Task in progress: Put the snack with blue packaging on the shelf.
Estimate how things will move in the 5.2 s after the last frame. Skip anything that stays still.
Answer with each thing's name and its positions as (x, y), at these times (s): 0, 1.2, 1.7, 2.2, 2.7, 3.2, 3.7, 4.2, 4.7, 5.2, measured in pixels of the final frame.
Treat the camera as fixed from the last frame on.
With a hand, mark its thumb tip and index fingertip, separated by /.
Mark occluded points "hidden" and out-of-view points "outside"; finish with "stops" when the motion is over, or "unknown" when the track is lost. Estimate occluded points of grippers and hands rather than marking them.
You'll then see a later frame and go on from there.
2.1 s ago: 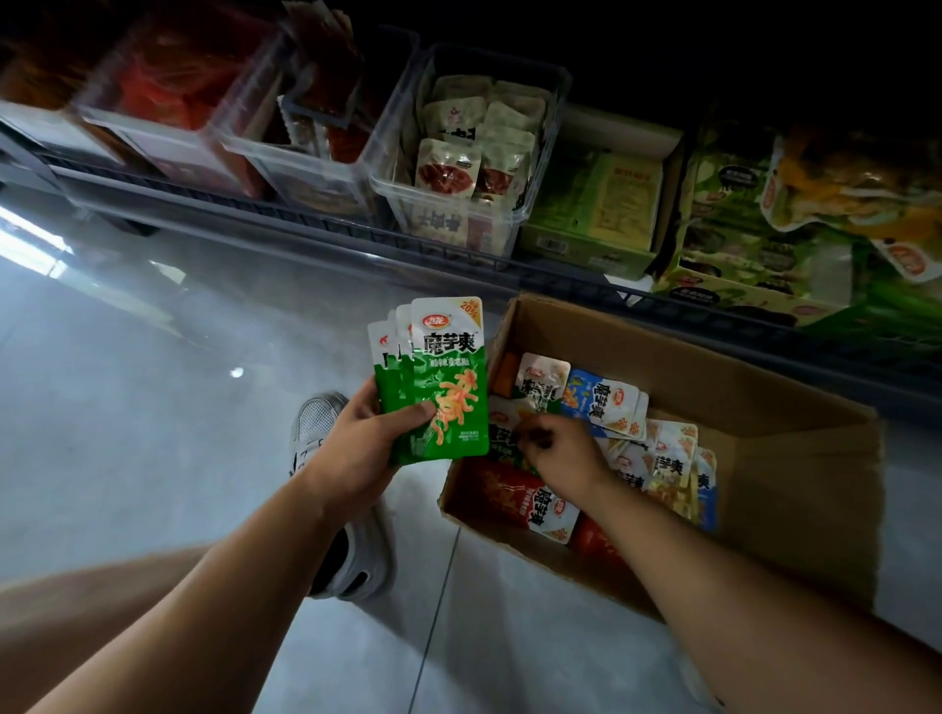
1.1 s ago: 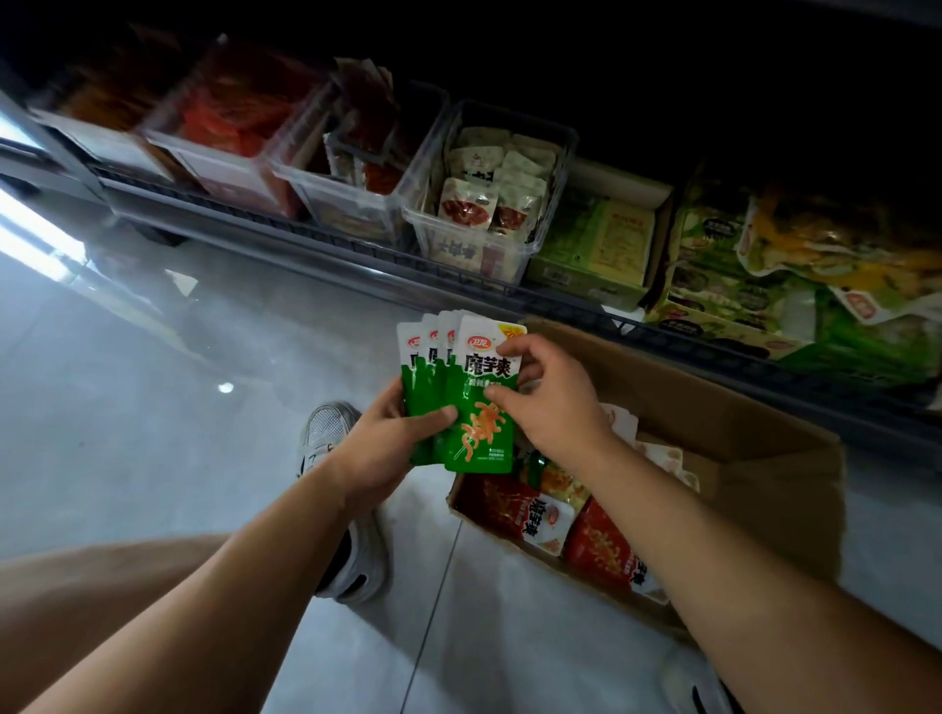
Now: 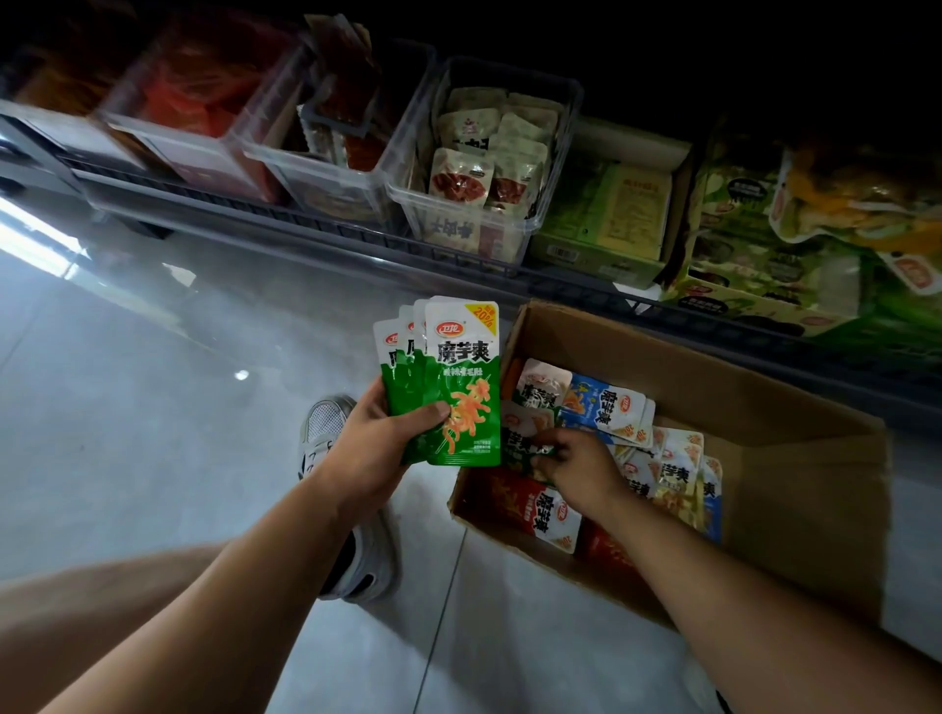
stack of green snack packets: (406, 383) (526, 337) outside hidden hidden hidden hidden hidden hidden hidden
green snack packet: (523, 439) (606, 340) outside hidden hidden hidden hidden hidden hidden outside
left hand: (448, 416)/(440, 374) (563, 379)/(558, 314) outside unknown
right hand: (532, 460)/(528, 442) (616, 322)/(605, 308) outside unknown

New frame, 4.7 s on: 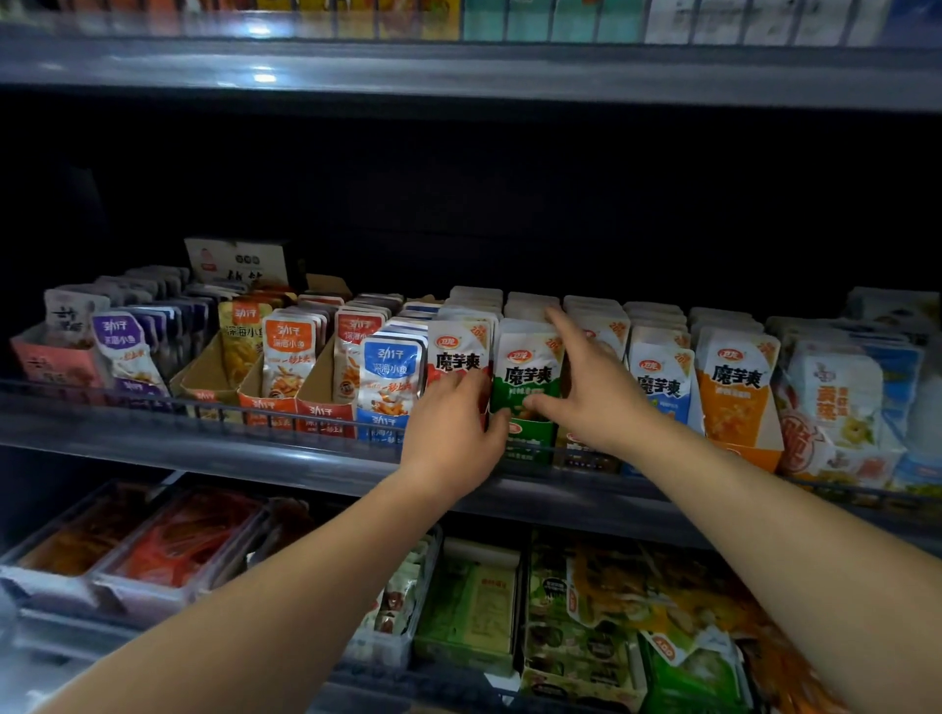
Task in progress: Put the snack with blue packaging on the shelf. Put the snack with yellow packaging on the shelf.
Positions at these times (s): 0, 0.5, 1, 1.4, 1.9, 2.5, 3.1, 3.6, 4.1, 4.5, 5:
left hand: (507, 406)/(490, 393) (509, 397)/(486, 398) (509, 398)/(485, 394) (510, 397)/(487, 396) (430, 556)/(417, 552) outside outside outside outside outside outside
right hand: (522, 395)/(551, 301) (522, 369)/(544, 302) (519, 371)/(544, 290) (556, 388)/(563, 344) (539, 679)/(537, 640) outside outside outside outside outside outside

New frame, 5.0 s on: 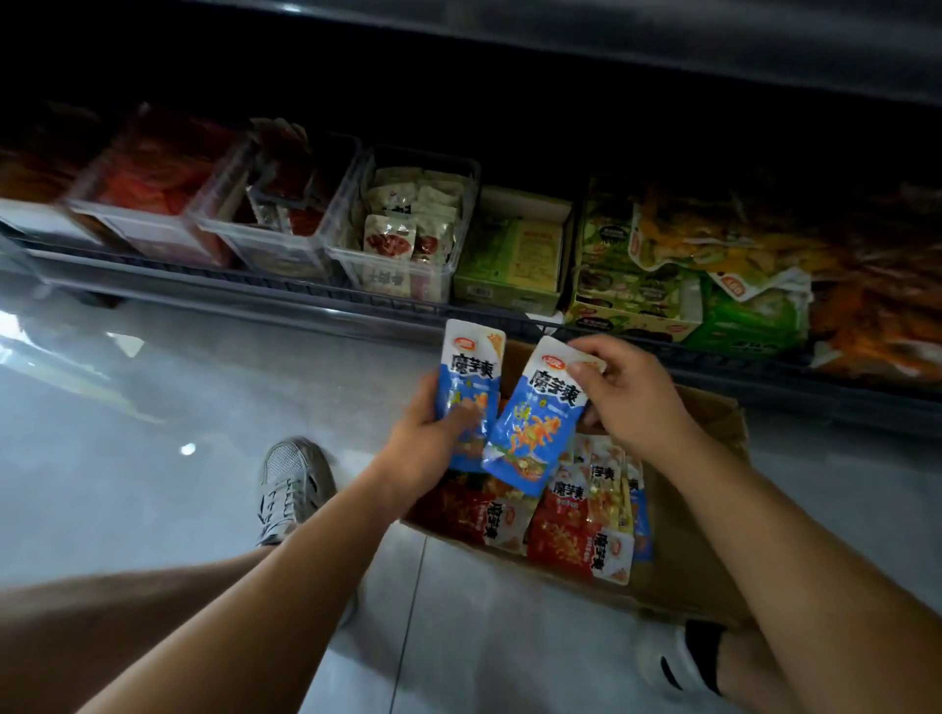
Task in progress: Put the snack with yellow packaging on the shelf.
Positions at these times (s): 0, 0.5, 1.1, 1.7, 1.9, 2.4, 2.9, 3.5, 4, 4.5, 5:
blue snack packet: (468, 395) (405, 386) (420, 383) (462, 407) (447, 404) (493, 298) hidden hidden hidden hidden hidden
blue snack packet: (542, 414) (443, 392) (455, 399) (483, 409) (467, 407) (507, 306) hidden hidden hidden hidden hidden
blue snack packet: hidden (529, 435) (545, 425) (521, 424) (506, 421) (556, 317) outside outside outside outside outside
left hand: (474, 405)/(473, 382) (444, 405)/(433, 384) (451, 406)/(443, 385) (492, 434)/(486, 407) (477, 432)/(474, 405) (524, 331)/(520, 294) outside outside outside outside outside
right hand: (574, 360)/(564, 350) (560, 433)/(568, 426) (581, 428)/(581, 426) (545, 358)/(535, 345) (555, 362)/(547, 350) (573, 317)/(571, 302) outside outside outside outside outside

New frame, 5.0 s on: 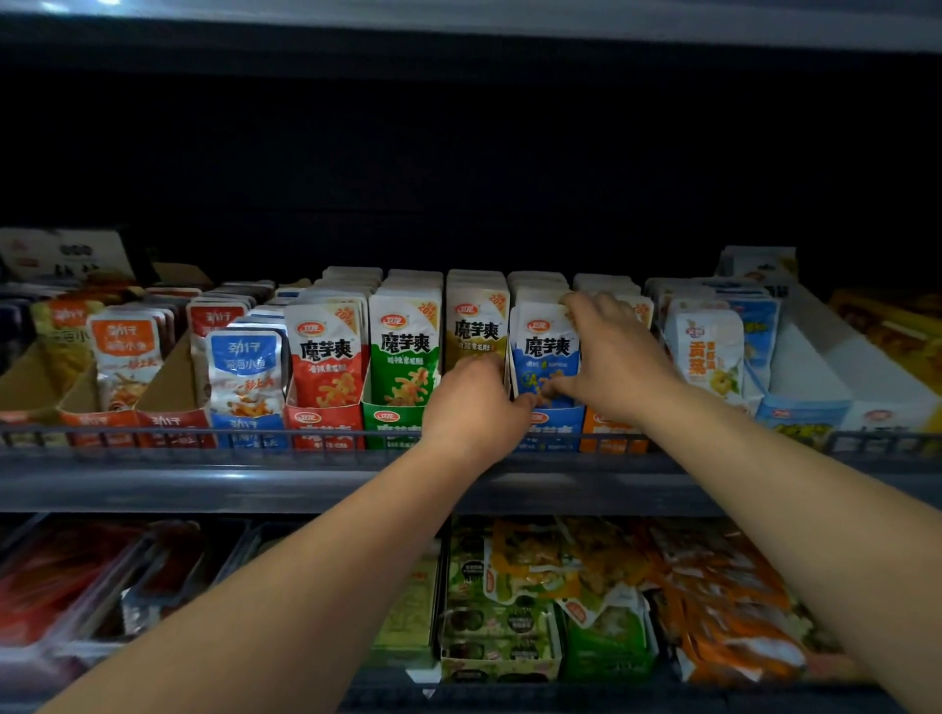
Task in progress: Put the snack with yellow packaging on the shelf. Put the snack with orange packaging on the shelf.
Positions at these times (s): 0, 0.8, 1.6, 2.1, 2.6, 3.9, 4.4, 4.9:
blue snack packet: (548, 359) (540, 359) (544, 359) (535, 382) hidden hidden hidden hidden
left hand: (533, 389)/(501, 358) (532, 387)/(506, 358) (531, 384)/(507, 363) (358, 572)/(354, 573) outside outside outside outside
right hand: (542, 386)/(565, 298) (532, 393)/(532, 283) (554, 364)/(563, 303) (485, 597)/(491, 568) outside outside outside outside

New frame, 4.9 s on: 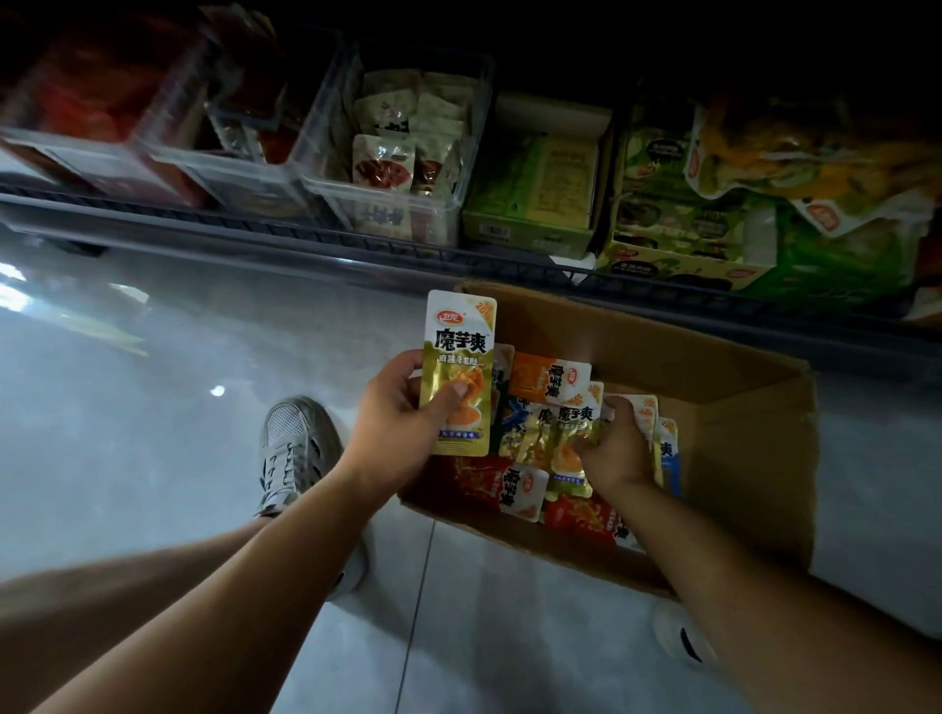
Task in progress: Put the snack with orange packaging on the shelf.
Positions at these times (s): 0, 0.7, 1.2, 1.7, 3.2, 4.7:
yellow snack packet: (458, 374) (415, 362) (404, 362) (423, 358) (441, 359) (440, 362)
yellow snack packet: (575, 437) (458, 362) (447, 364) (461, 360) hidden hidden
yellow snack packet: hidden (545, 464) (551, 439) (563, 412) (503, 364) (466, 360)
yellow snack packet: hidden hidden (635, 443) hidden (641, 437) (505, 380)
left hand: (461, 382)/(453, 361) (469, 398)/(445, 357) (455, 397)/(441, 363) (476, 389)/(457, 351) (484, 397)/(482, 357) (482, 399)/(480, 363)
right hand: (575, 440)/(597, 405) (544, 366)/(537, 382) (541, 443)/(582, 411) (568, 401)/(592, 360) (650, 431)/(653, 426) (627, 458)/(639, 419)

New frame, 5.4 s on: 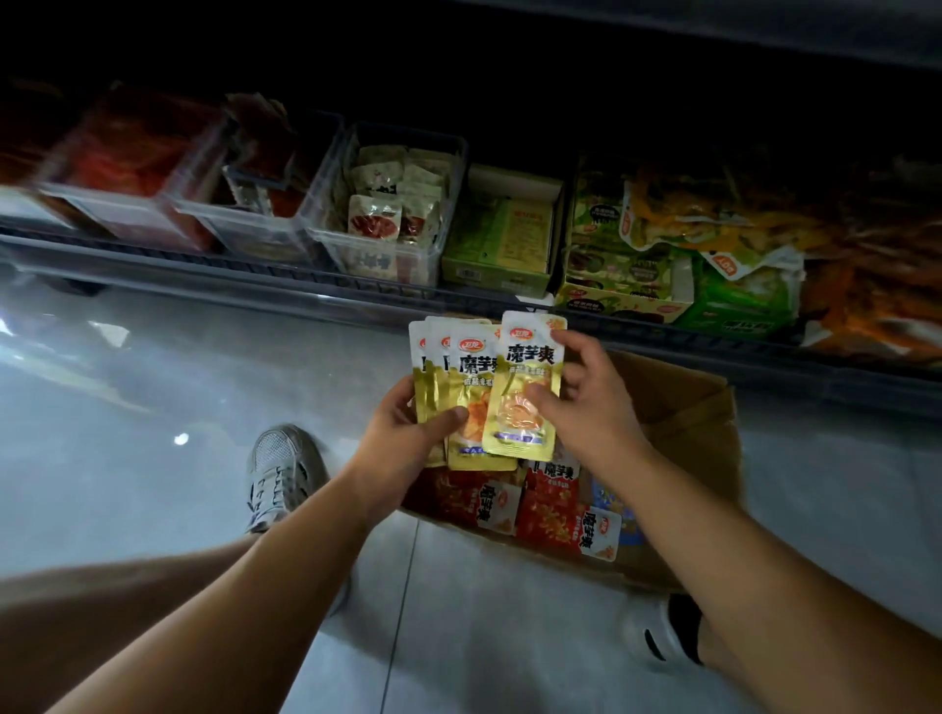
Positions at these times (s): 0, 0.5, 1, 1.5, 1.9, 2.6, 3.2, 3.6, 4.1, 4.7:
yellow snack packet: (421, 390) (401, 372) (372, 365) (371, 365) (373, 364) (377, 364) (413, 367) (493, 324) hidden hidden
yellow snack packet: (525, 386) (464, 377) (433, 367) (432, 369) (436, 369) (438, 370) (476, 376) (537, 338) hidden hidden
yellow snack packet: hidden hidden hidden hidden (522, 463) (545, 442) (547, 384) (603, 340) outside outside
left hand: (468, 415)/(457, 384) (450, 409)/(433, 372) (419, 394)/(405, 364) (419, 396)/(406, 365) (423, 394)/(410, 363) (424, 396)/(411, 366) (467, 407)/(450, 367) (558, 387)/(546, 328) outside outside
right hand: (523, 389)/(549, 334) (487, 371)/(509, 342) (527, 470)/(520, 445) (517, 467)/(526, 430) (525, 455)/(531, 440) (578, 414)/(571, 412) (580, 336)/(584, 295) (596, 304)/(610, 291) outside outside

